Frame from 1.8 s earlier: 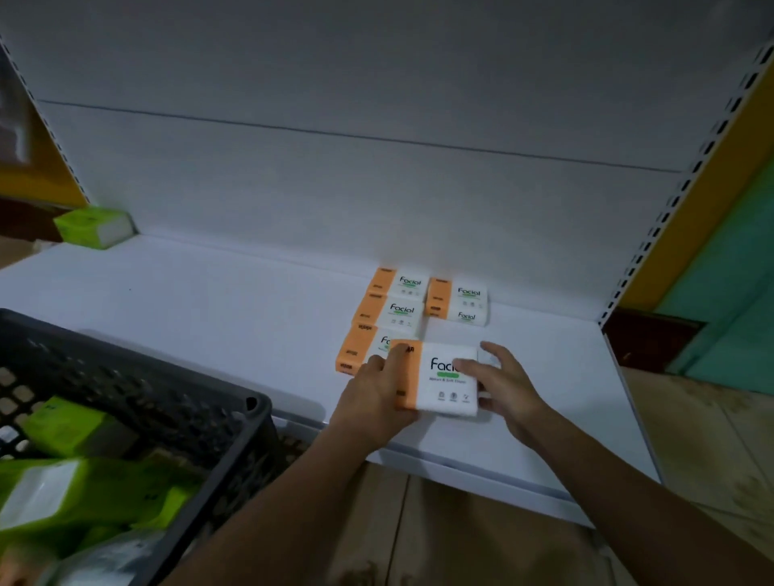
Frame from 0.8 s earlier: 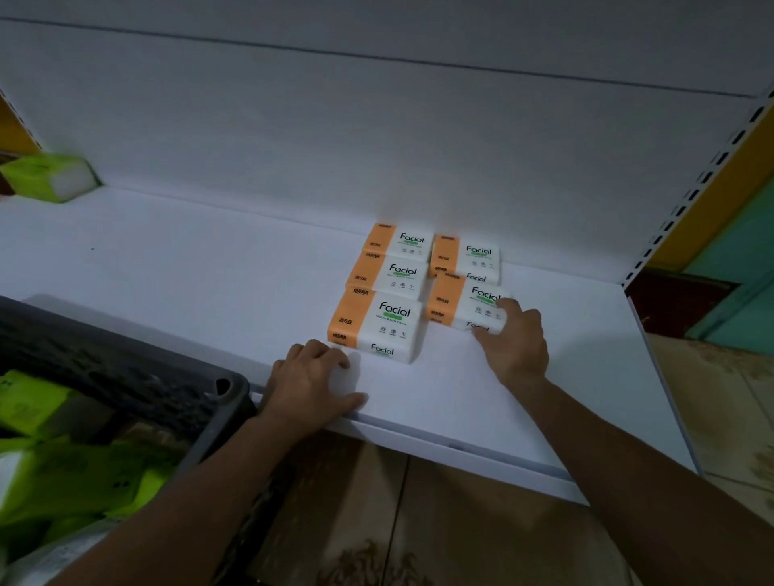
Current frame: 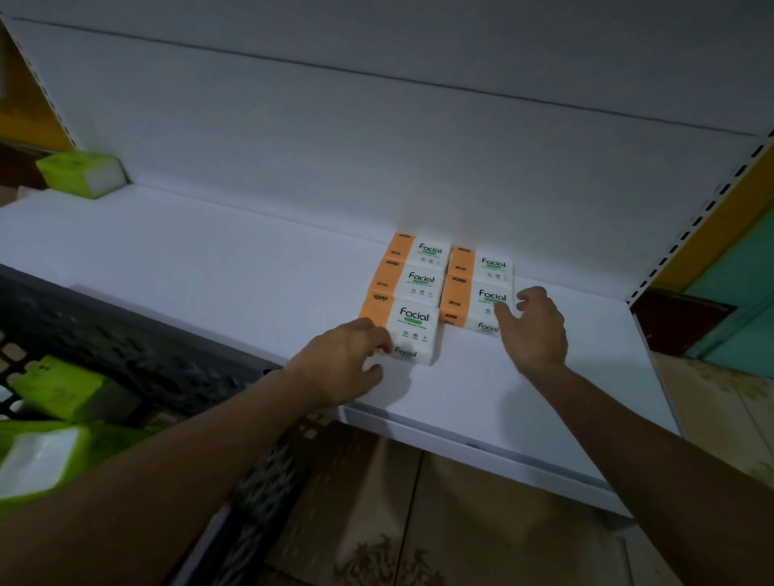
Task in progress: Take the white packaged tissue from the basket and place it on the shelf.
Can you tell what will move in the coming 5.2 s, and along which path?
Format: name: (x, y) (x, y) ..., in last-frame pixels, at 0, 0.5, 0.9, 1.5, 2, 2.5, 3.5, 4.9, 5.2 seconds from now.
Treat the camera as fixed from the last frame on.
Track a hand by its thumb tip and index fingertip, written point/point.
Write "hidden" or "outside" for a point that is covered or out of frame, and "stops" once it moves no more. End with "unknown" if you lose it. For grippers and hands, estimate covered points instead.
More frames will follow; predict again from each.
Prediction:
white and orange tissue pack: (17, 561) (17, 561) outside outside (232, 332) (403, 295) (485, 361) (470, 343) (471, 347)
left hand: (386, 360)/(391, 341) (4, 421)/(15, 401) outside outside (175, 303)/(158, 296) (355, 287)/(346, 277) (447, 375)/(433, 362) (401, 359)/(402, 331) (295, 315)/(308, 282)
right hand: (500, 300)/(520, 293) (175, 275)/(194, 252) outside outside (248, 273)/(232, 230) (387, 336)/(436, 263) (487, 390)/(516, 342) (444, 348)/(481, 299) (359, 304)/(394, 246)

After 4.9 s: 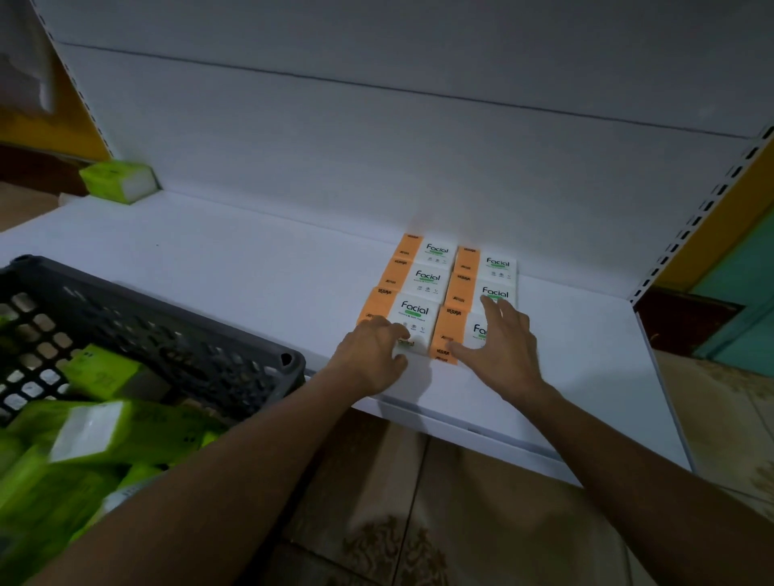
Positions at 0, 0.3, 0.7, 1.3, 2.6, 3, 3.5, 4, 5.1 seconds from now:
white and orange tissue pack: (127, 493) (127, 493) (127, 493) (147, 490) (371, 283) (400, 276) (437, 247) (429, 243) (421, 240)
left hand: (406, 349)/(407, 324) (310, 305)/(322, 276) (55, 395)/(69, 362) (67, 405)/(78, 378) (370, 311)/(345, 244) (388, 297)/(377, 246) (391, 320)/(385, 288) (390, 323)/(381, 292) outside
right hand: (447, 340)/(483, 295) (367, 298)/(400, 245) (144, 388)/(150, 359) (167, 469)/(177, 447) (365, 307)/(386, 252) (404, 296)/(422, 257) (447, 259)/(458, 237) (438, 256)/(449, 242) (51, 349)/(79, 317)

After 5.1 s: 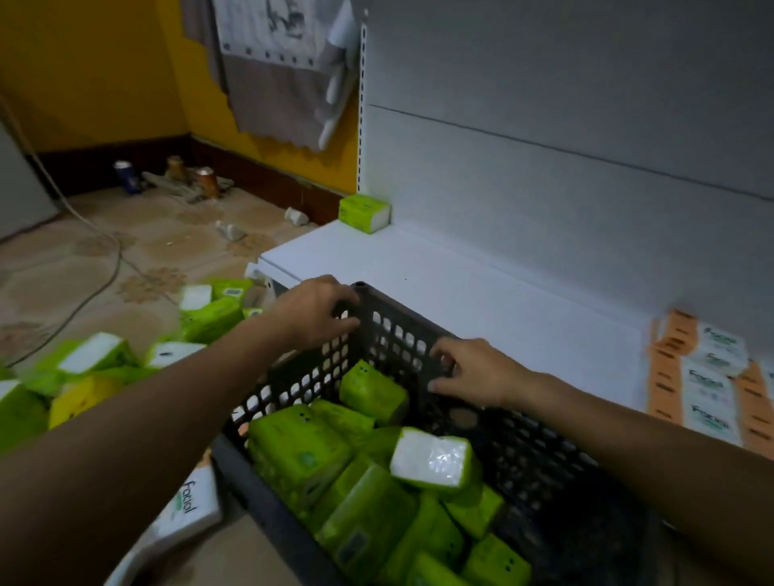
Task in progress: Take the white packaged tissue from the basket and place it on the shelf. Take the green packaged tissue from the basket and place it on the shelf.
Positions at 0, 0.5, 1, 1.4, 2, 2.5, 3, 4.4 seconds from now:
dark plastic basket: (423, 459) (423, 459) (423, 459) (423, 459) (394, 362) (390, 365) (325, 331) (325, 331)
green smiley tissue pack: (432, 462) (415, 441) (427, 411) (422, 405) (385, 338) (347, 349) (351, 285) (324, 220)
left hand: (360, 317)/(361, 300) (327, 352)/(338, 337) (405, 387)/(407, 371) (414, 374)/(416, 364) (404, 290)/(402, 295) (365, 310)/(382, 307) (344, 247)/(350, 266) (311, 278)/(312, 256)
right hand: (425, 383)/(430, 355) (397, 452)/(403, 405) (441, 410)/(442, 378) (446, 381)/(448, 373) (399, 299)/(408, 322) (392, 335)/(380, 347) (381, 255)/(388, 274) (333, 241)/(355, 222)

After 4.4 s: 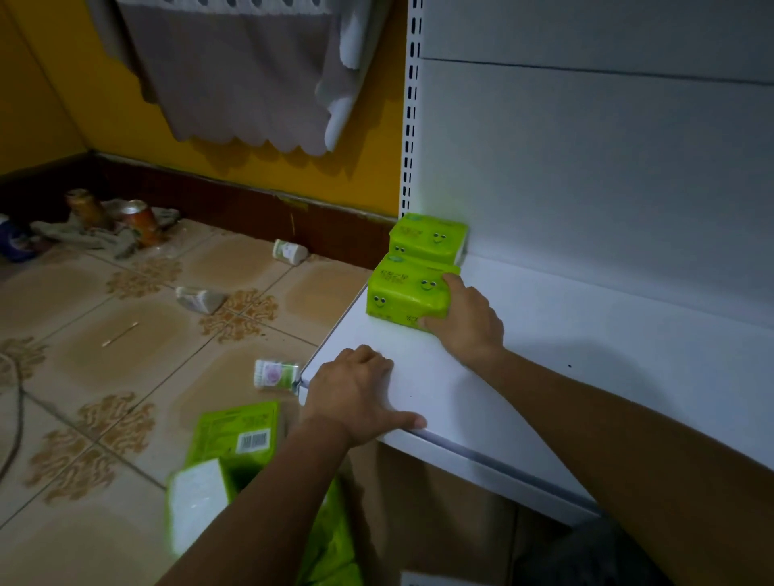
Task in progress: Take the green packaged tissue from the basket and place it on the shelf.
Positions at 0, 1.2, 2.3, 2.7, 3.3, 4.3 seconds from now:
green smiley tissue pack: (411, 291) (411, 274) stops
green smiley tissue pack: outside outside outside outside outside (408, 352)
left hand: (425, 417)/(395, 356) (761, 538)/(715, 497) outside outside outside (383, 414)/(353, 367)
right hand: (420, 316)/(444, 273) outside outside outside outside (433, 375)/(450, 339)

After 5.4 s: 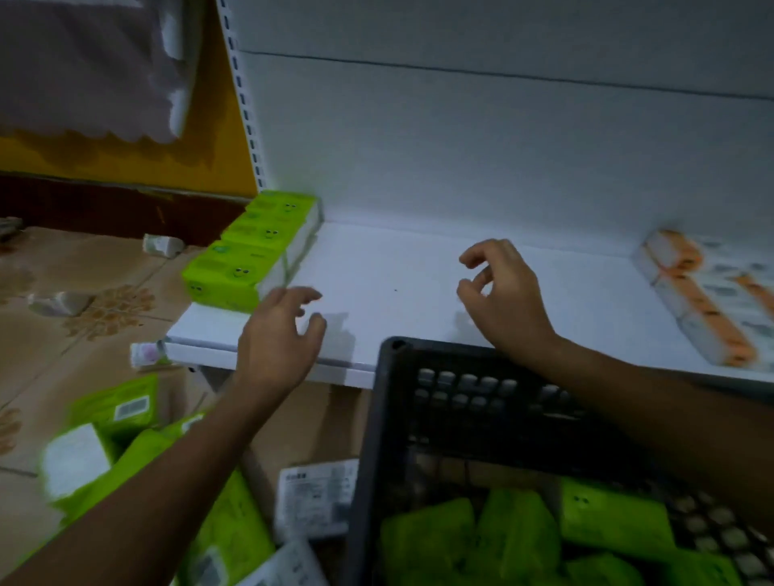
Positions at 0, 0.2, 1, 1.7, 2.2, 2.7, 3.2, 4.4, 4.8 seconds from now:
green smiley tissue pack: (614, 517) (614, 517) (616, 522) (618, 503) (613, 403) (420, 278) (371, 280) (342, 221) (344, 220)
left hand: (316, 314)/(316, 293) (457, 311)/(467, 291) (489, 519)/(498, 518) (544, 459)/(528, 419) (570, 401)/(554, 349) (387, 292)/(389, 250) (322, 321)/(327, 310) (334, 340)/(320, 302) (336, 351)/(319, 329)
right hand: (460, 278)/(458, 259) (563, 340)/(555, 329) (616, 491)/(621, 474) (638, 507)/(649, 500) (667, 392)/(648, 345) (454, 306)/(449, 249) (394, 280)/(402, 262) (361, 250)/(366, 216) (425, 254)/(421, 225)

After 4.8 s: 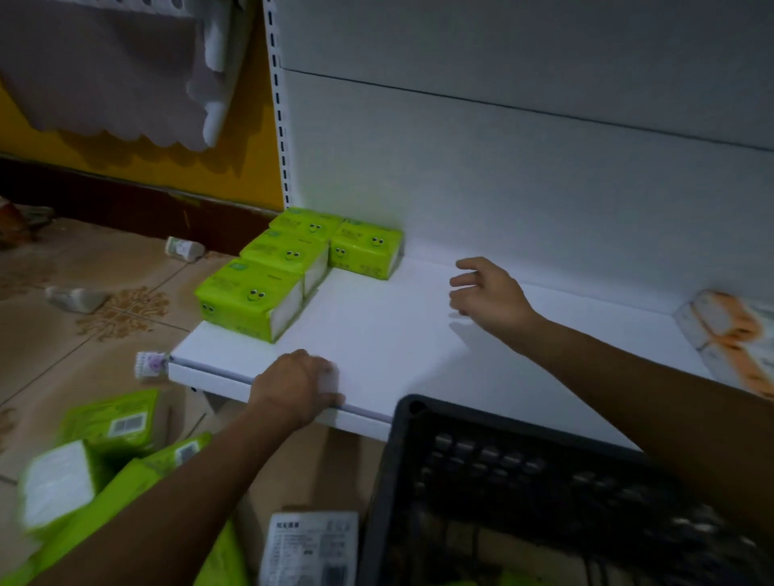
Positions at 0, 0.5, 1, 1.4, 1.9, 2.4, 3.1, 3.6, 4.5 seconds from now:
green smiley tissue pack: outside outside outside outside (402, 365) (382, 350) (353, 300) (340, 282) (366, 296)
left hand: (346, 393)/(331, 364) (480, 456)/(508, 440) outside outside (393, 331)/(322, 315) (375, 344)/(329, 300) (315, 391)/(292, 355) (313, 391)/(292, 349) (427, 409)/(440, 382)
right hand: (453, 299)/(452, 266) (595, 482)/(590, 479) outside (540, 568)/(539, 585) (498, 408)/(500, 353) (380, 381)/(419, 301) (374, 306)/(389, 286) (356, 296)/(373, 308) (494, 352)/(500, 318)

